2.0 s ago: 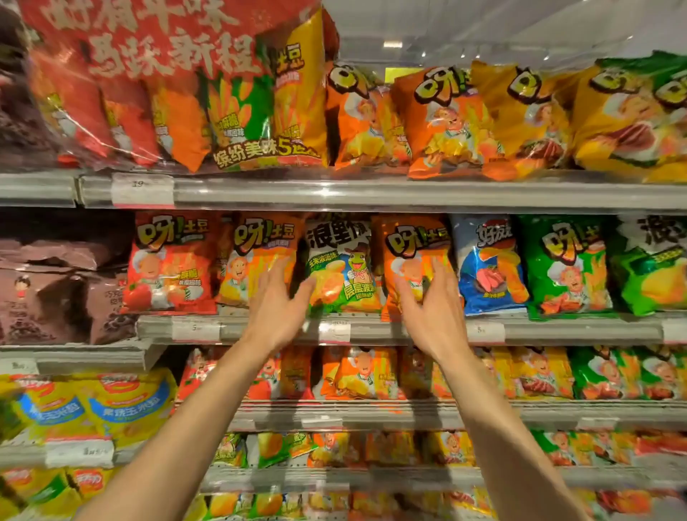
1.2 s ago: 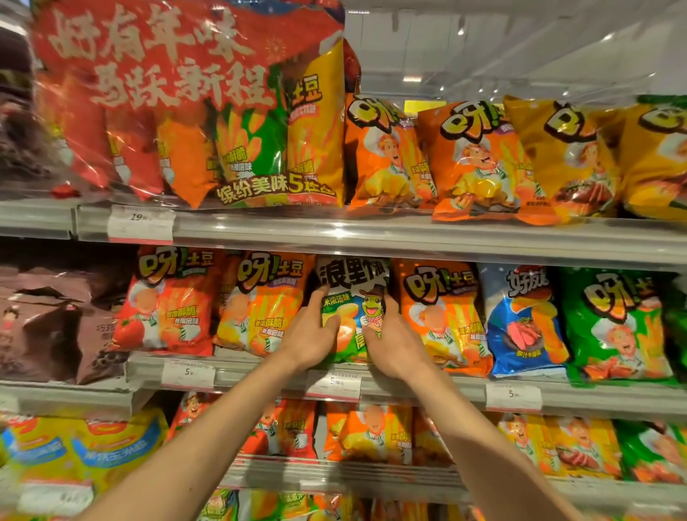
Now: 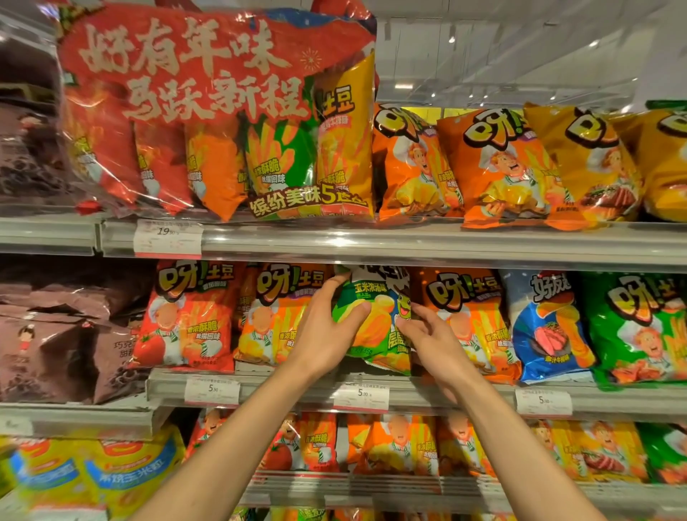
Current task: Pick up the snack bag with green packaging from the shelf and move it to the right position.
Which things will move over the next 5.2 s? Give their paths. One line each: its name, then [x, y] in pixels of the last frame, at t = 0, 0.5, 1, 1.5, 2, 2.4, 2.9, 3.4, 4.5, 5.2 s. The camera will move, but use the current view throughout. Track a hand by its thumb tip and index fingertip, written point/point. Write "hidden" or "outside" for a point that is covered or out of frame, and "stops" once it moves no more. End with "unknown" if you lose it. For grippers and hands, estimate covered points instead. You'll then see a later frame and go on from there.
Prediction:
green and white corn chip bag: [372, 319] [327, 325] [415, 346] [682, 412] outside outside outside outside outside outside
left hand: [368, 301]/[347, 273] [307, 331]/[291, 287] [401, 354]/[385, 318] outside/[674, 382] outside outside outside outside outside outside
right hand: [396, 318]/[409, 302] [349, 334]/[365, 304] [451, 367]/[463, 332] outside outside outside outside outside outside outside

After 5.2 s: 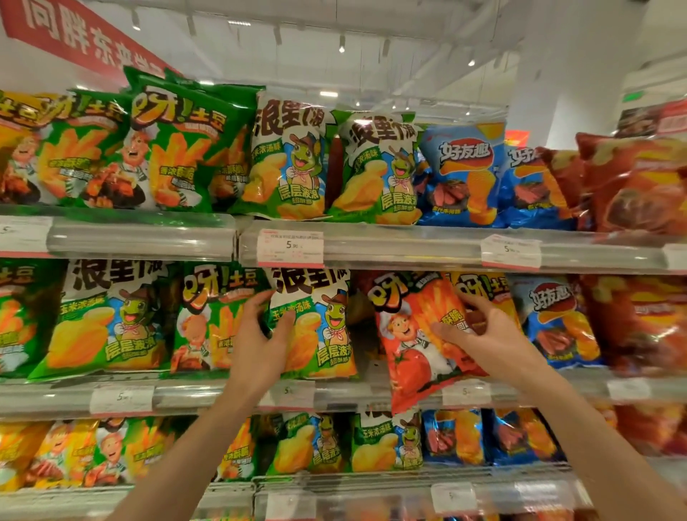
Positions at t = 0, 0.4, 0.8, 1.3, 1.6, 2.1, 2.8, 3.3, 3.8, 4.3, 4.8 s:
green and white corn chip bag: [313, 322] [333, 315] [336, 320] [342, 313] stops
red tomato potato stick bag: [421, 338] [449, 343] [427, 341] [314, 373] [196, 394] outside outside outside outside [128, 319] [127, 315]
green and white corn chip bag: [105, 319] [105, 319] [105, 319] [105, 319] [105, 319] [105, 319] [112, 309] [70, 315] [98, 350] [173, 383] [177, 384]
left hand: [291, 309]/[275, 288] [317, 307]/[299, 290] [338, 316]/[314, 291] [302, 359]/[273, 323] [155, 395]/[135, 348] outside outside outside outside [60, 301]/[44, 278] [51, 310]/[41, 284]
right hand: [430, 323]/[455, 289] [466, 335]/[486, 304] [453, 336]/[466, 308] [342, 388]/[356, 348] [200, 416]/[247, 364] outside [62, 306]/[164, 286] [26, 293]/[116, 281] [45, 334]/[145, 299] [138, 370]/[219, 332] [145, 369]/[225, 338]

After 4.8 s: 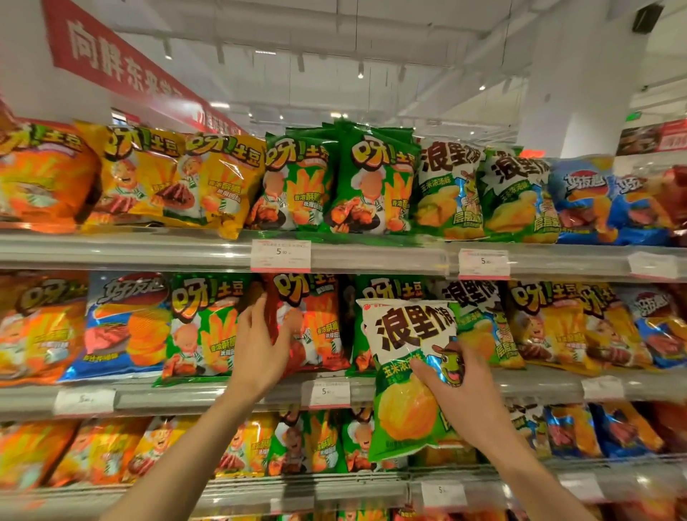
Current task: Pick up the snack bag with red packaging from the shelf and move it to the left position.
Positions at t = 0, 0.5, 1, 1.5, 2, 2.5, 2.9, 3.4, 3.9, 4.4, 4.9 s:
green and white corn chip bag: [413, 376] [346, 398] [444, 392] [597, 370] [563, 349] [539, 349] [533, 345] [563, 328] [554, 322] [559, 313] [559, 313]
yellow potato stick bag: [547, 324] [547, 324] [547, 324] [547, 324] [546, 323] [531, 320] [557, 322] [636, 333] [650, 339] [640, 346] [593, 380]
left hand: [290, 317]/[265, 295] [330, 395]/[308, 345] [438, 393]/[400, 338] [603, 362]/[556, 326] [555, 349]/[515, 318] [529, 349]/[494, 320] [523, 347]/[493, 315] [552, 322]/[522, 293] [547, 317]/[519, 290] [656, 347]/[608, 315] [625, 378]/[569, 339]
right hand: [415, 361]/[446, 338] [353, 377]/[385, 350] [453, 373]/[461, 354] [610, 350]/[599, 329] [583, 327]/[582, 333] [560, 331]/[574, 323] [599, 318]/[601, 311] outside outside outside [656, 386]/[634, 375]

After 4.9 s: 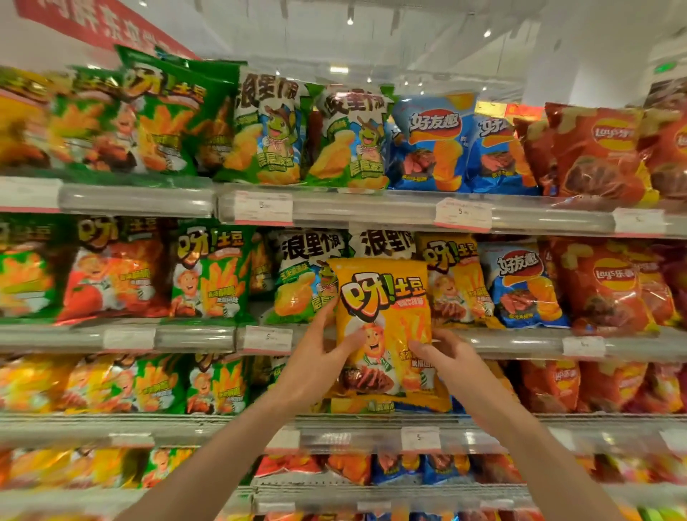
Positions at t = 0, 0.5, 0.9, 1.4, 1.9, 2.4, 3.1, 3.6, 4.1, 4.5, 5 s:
yellow potato stick bag: [384, 333] [132, 376] outside outside outside outside outside outside outside outside outside
left hand: [364, 327]/[340, 288] [46, 391]/[41, 332] outside outside outside outside outside outside outside outside outside
right hand: [410, 337]/[416, 328] [130, 391]/[173, 369] outside outside outside outside outside outside outside outside outside

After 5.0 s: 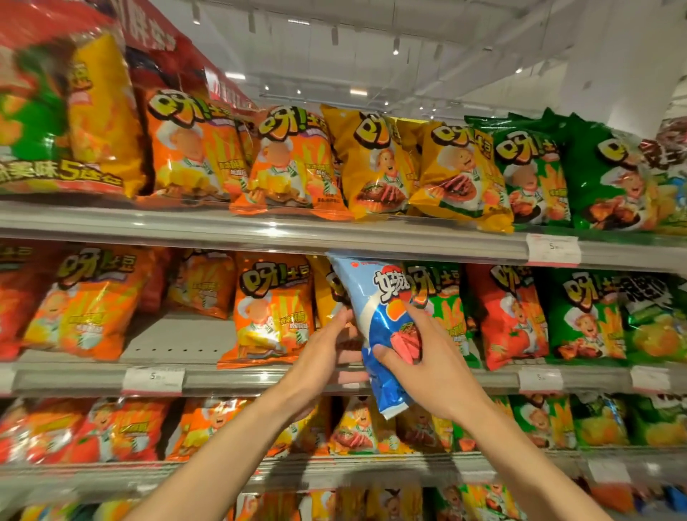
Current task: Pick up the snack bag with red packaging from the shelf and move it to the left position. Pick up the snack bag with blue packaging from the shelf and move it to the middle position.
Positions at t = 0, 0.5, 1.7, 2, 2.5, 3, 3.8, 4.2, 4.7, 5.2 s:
blue potato chip bag: [383, 328] [334, 342] outside outside outside outside outside outside outside outside
left hand: [347, 308]/[370, 312] [328, 341]/[322, 320] outside outside outside outside outside outside outside outside
right hand: [378, 343]/[401, 297] [356, 338]/[355, 318] outside outside outside outside outside outside outside outside

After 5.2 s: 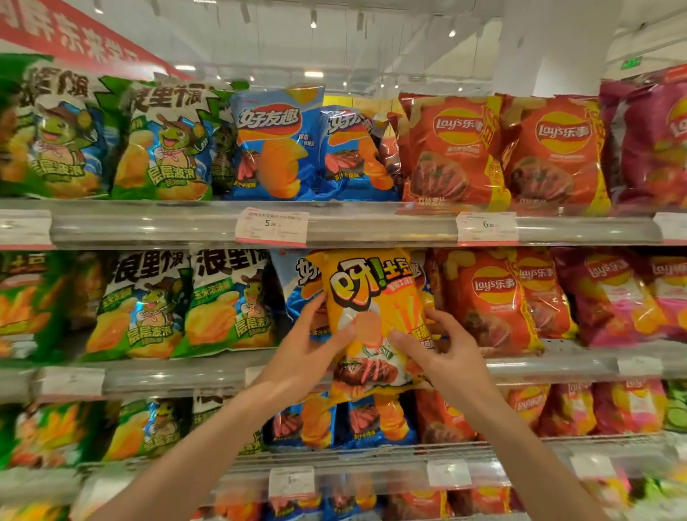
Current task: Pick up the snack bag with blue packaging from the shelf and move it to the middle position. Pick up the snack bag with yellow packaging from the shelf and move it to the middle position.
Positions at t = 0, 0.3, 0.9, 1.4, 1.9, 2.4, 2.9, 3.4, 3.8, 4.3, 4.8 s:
yellow potato stick bag: [376, 322] [311, 338] outside outside outside outside outside outside outside outside outside
left hand: [354, 326]/[329, 284] [293, 347]/[272, 301] outside outside outside outside outside outside outside outside outside
right hand: [397, 336]/[419, 309] [327, 357]/[362, 324] outside outside outside outside outside outside outside outside outside

